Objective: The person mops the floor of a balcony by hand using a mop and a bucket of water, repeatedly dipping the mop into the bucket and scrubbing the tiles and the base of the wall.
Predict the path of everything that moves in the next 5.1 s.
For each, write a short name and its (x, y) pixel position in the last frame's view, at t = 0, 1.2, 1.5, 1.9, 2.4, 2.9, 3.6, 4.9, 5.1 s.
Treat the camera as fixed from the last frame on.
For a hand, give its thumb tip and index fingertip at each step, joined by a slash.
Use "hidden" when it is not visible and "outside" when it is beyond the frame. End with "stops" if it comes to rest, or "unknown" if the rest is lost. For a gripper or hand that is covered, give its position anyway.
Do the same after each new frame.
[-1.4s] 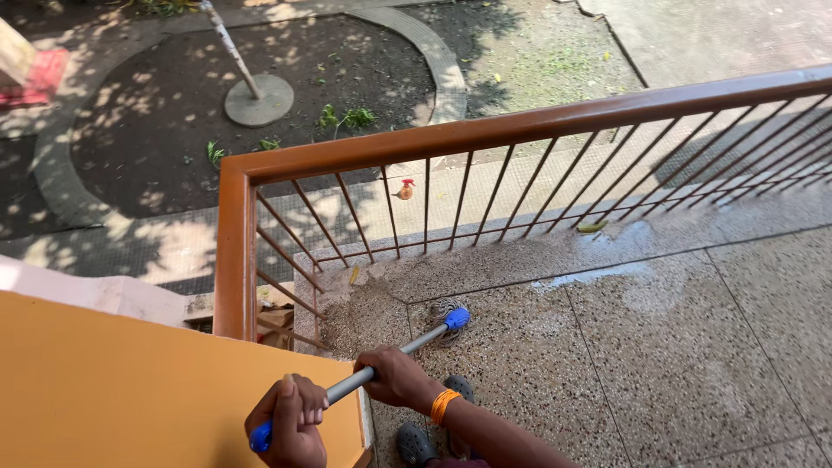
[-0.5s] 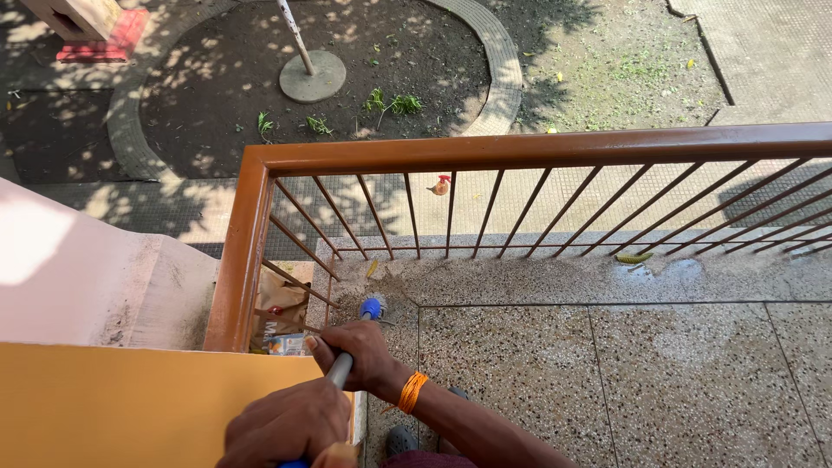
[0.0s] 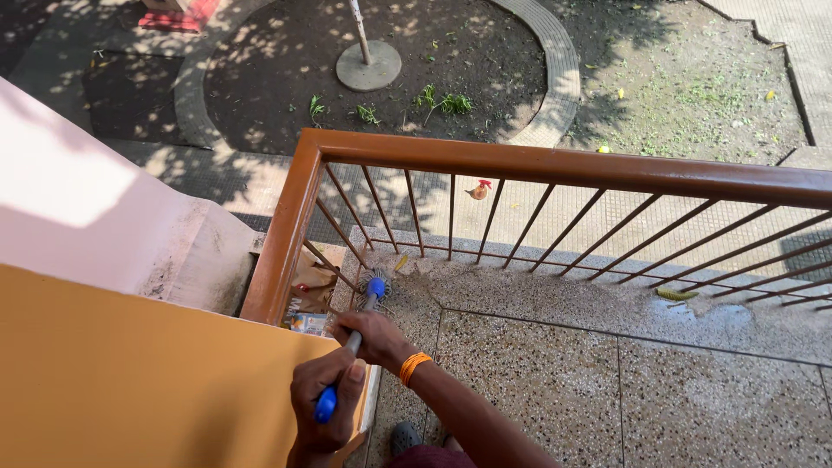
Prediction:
grey-handled string mop with blue fittings: (354, 342) (334, 375) (340, 370) (360, 351) (313, 337) (320, 351) (347, 318) (277, 325) (287, 328)
left hand: (355, 364)/(345, 386) (236, 408)/(238, 447) (305, 444)/(277, 461) (405, 359)/(382, 387) (276, 317)/(282, 342) (203, 326)/(224, 379) (354, 252)/(353, 303) (177, 274)/(192, 326) (197, 279)/(208, 329)
right hand: (332, 336)/(345, 339) (314, 362)/(339, 371) (311, 351)/(335, 361) (336, 350)/(350, 349) (306, 348)/(315, 346) (309, 350)/(330, 361) (324, 314)/(334, 317) (283, 337)/(297, 337) (295, 340)/(310, 341)

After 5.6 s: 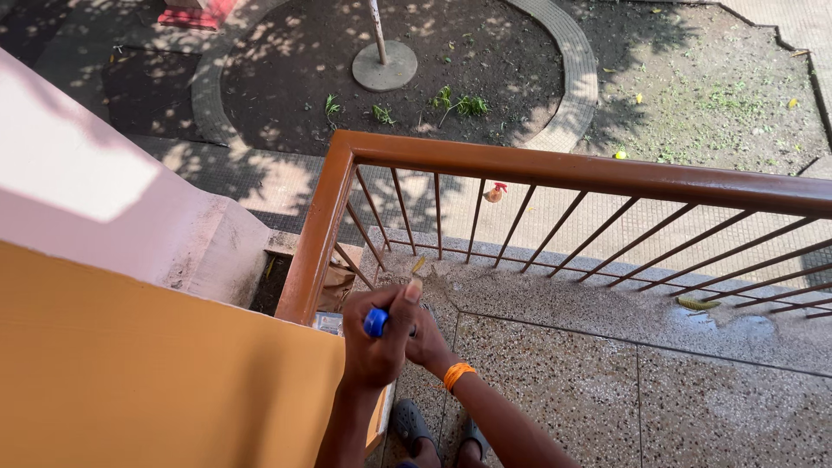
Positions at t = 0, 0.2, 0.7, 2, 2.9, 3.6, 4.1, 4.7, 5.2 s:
grey-handled string mop with blue fittings: (390, 325) (385, 340) (364, 239) (380, 291) (399, 291) (372, 269) (400, 265) (405, 314) (393, 304)
left hand: (412, 291)/(397, 331) (412, 319)/(384, 348) (387, 183)/(376, 207) (310, 204)/(321, 263) (420, 261)/(414, 286) (327, 195)/(332, 243) (382, 186)/(380, 235) (346, 241)/(357, 291) (344, 229)/(350, 276)
right hand: (385, 327)/(391, 324) (373, 337)/(377, 334) (356, 268)/(361, 267) (372, 306)/(380, 313) (382, 298)/(384, 296) (357, 285)/(364, 285) (384, 281)/(397, 286) (389, 321)/(400, 327) (384, 310)/(391, 319)

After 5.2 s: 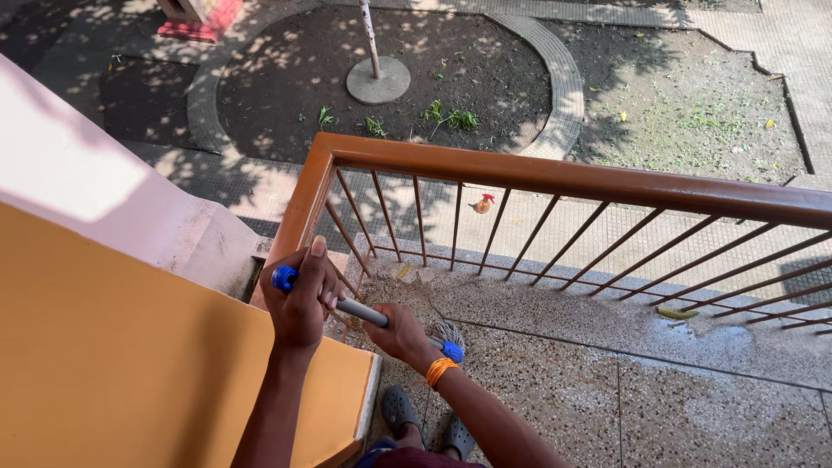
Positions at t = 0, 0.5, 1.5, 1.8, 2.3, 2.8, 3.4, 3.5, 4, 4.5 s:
grey-handled string mop with blue fittings: (372, 316) (320, 288) (322, 254) (332, 256) (342, 273) (352, 272) (342, 285) (345, 280) (330, 242) (328, 224)
left hand: (316, 242)/(323, 288) (215, 214)/(229, 269) (279, 202)/(280, 246) (282, 188)/(281, 235) (266, 197)/(274, 239) (289, 214)/(296, 258) (309, 277)/(318, 282) (327, 274)/(331, 279) (297, 201)/(300, 238) (275, 158)/(280, 200)
right hand: (366, 322)/(374, 331) (318, 288)/(330, 296) (319, 274)/(325, 269) (327, 272)/(331, 274) (340, 289)/(348, 297) (352, 287)/(354, 285) (333, 282)/(346, 288) (336, 274)/(348, 282) (327, 259)/(335, 254) (325, 246)/(331, 245)

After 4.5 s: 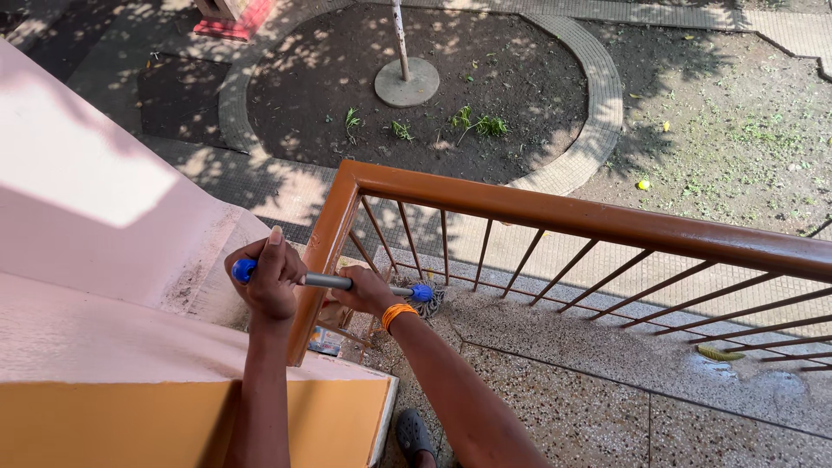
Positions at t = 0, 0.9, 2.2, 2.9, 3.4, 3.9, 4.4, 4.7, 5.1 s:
grey-handled string mop with blue fittings: (337, 282) (377, 312) (443, 333) (402, 315) (391, 316) (422, 319) (427, 309) (418, 319) (399, 312)
left hand: (272, 231)/(277, 277) (310, 254)/(313, 301) (412, 282)/(405, 322) (432, 297)/(404, 326) (414, 303)/(395, 329) (427, 294)/(402, 321) (418, 264)/(393, 291) (381, 259)/(367, 293) (363, 248)/(349, 296)
right hand: (336, 293)/(343, 291) (372, 317)/(375, 317) (435, 332)/(442, 341) (387, 309)/(392, 311) (397, 324)/(402, 317) (410, 318)/(421, 326) (419, 314)/(433, 331) (415, 326)/(423, 339) (397, 311)/(404, 323)

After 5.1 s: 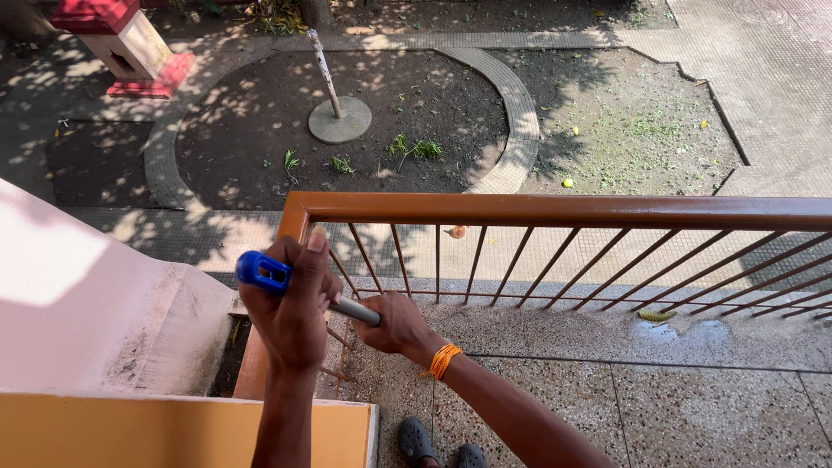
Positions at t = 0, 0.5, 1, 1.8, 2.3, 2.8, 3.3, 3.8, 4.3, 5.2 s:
grey-handled string mop with blue fittings: (361, 312) (376, 321) (389, 322) (390, 340) (384, 335) (382, 303) (366, 337) (353, 331) (367, 338) (391, 375)
left hand: (316, 243)/(309, 290) (384, 295)/(380, 322) (378, 291)/(371, 320) (337, 290)/(335, 321) (325, 273)/(325, 318) (416, 275)/(381, 318) (395, 324)/(372, 348) (336, 287)/(321, 318) (331, 284)/(312, 314) (383, 325)/(364, 359)
right hand: (361, 320)/(370, 330) (377, 330)/(389, 326) (380, 332)/(386, 327) (393, 349)/(398, 353) (388, 339)/(396, 350) (358, 331)/(366, 309) (359, 350)/(364, 349) (345, 347)/(361, 345) (370, 350)/(380, 358) (378, 378)/(406, 392)

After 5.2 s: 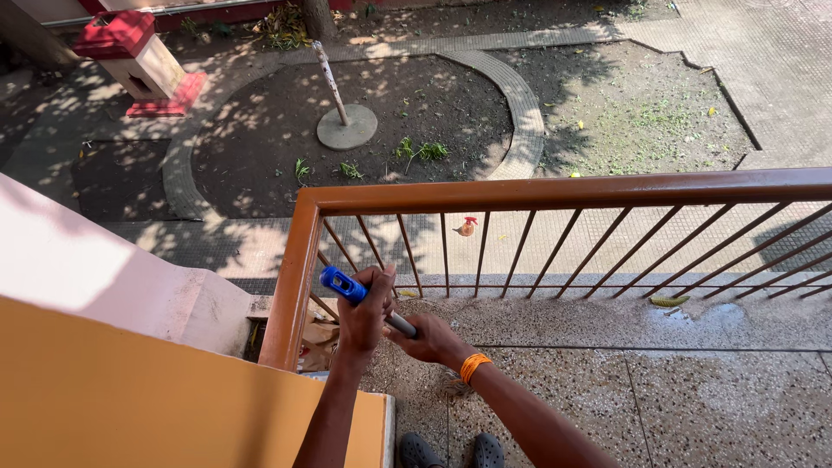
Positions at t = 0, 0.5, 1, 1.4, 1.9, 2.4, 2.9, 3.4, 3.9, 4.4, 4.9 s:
grey-handled string mop with blue fittings: (399, 324) (361, 305) (358, 323) (322, 351) (334, 367) (419, 386) (419, 355) (409, 349) (400, 356) (413, 358) (401, 322)
left hand: (391, 269)/(374, 300) (380, 246)/(351, 296) (367, 282)/(360, 313) (306, 312)/(301, 346) (275, 314)/(280, 348) (366, 334)/(362, 364) (371, 302)/(373, 328) (400, 327)/(401, 357) (328, 323)/(336, 361) (317, 325)/(329, 357) (308, 277)/(323, 310)
right hand: (387, 334)/(414, 347) (358, 325)/(370, 318) (351, 345)/(348, 328) (324, 363)/(334, 361) (337, 378)/(352, 384) (421, 394)/(429, 400) (410, 363)/(417, 377) (397, 359)/(390, 354) (401, 364)/(407, 373) (416, 364)/(427, 371) (403, 332)/(412, 343)

